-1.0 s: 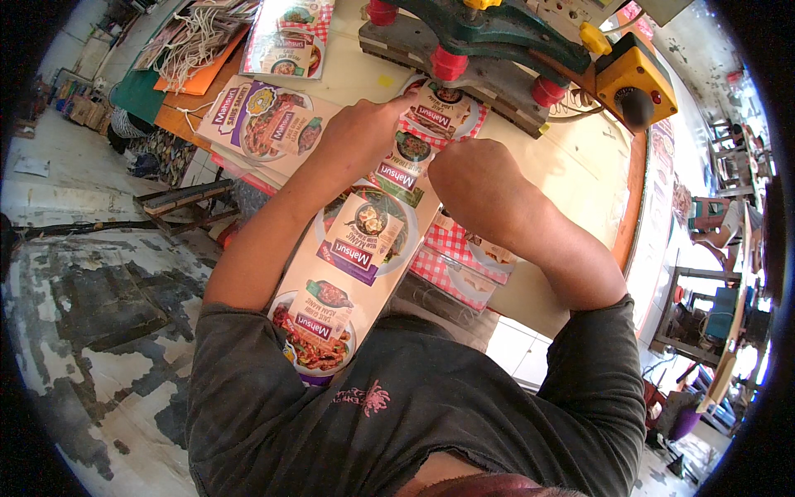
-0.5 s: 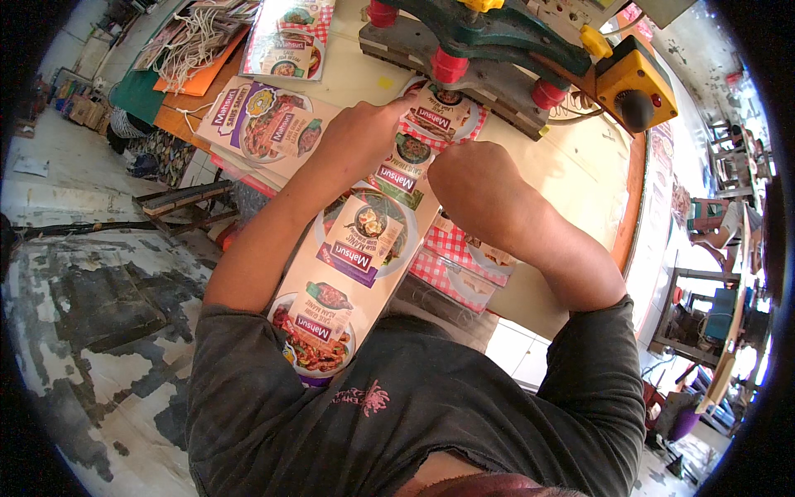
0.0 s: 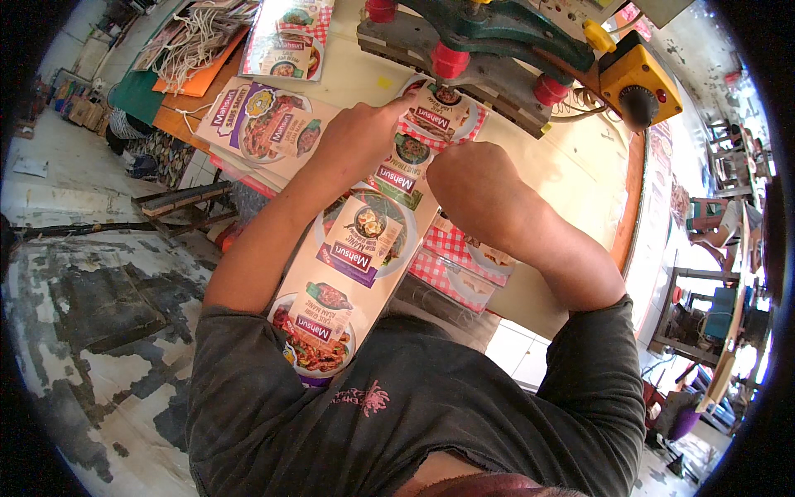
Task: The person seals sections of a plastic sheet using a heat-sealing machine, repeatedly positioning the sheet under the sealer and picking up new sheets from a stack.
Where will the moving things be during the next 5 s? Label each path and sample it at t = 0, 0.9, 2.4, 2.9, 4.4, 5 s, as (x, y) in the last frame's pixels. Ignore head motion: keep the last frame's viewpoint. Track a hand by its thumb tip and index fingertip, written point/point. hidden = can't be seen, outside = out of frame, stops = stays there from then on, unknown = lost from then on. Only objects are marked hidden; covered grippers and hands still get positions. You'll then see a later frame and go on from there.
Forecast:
long Mahsuri printed sheet in clear plastic sleeve: (370, 222) (355, 224) (372, 242) (382, 235) (350, 233) (272, 195)
thin clear plastic offcut strip: hidden hidden hidden hidden (496, 133) (524, 89)
left hand: (391, 126)/(418, 97) (382, 135)/(407, 109) (352, 198)/(423, 153) (347, 191)/(413, 141) (309, 181)/(343, 131) (222, 127)/(231, 79)
right hand: (463, 193)/(462, 191) (469, 181)/(478, 174) (510, 103)/(503, 75) (534, 80)/(537, 53) (512, 136)/(481, 95) (601, 119)/(596, 101)

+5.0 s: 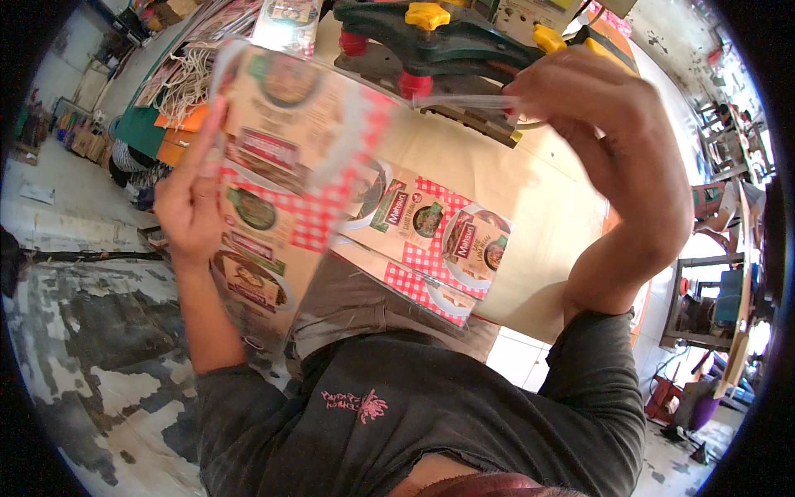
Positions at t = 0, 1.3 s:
long Mahsuri printed sheet in clear plastic sleeve: (263, 217) (341, 279)
left hand: (218, 161)/(223, 119) (382, 248)/(409, 201)
right hand: (543, 115)/(535, 100) (531, 266)/(497, 186)

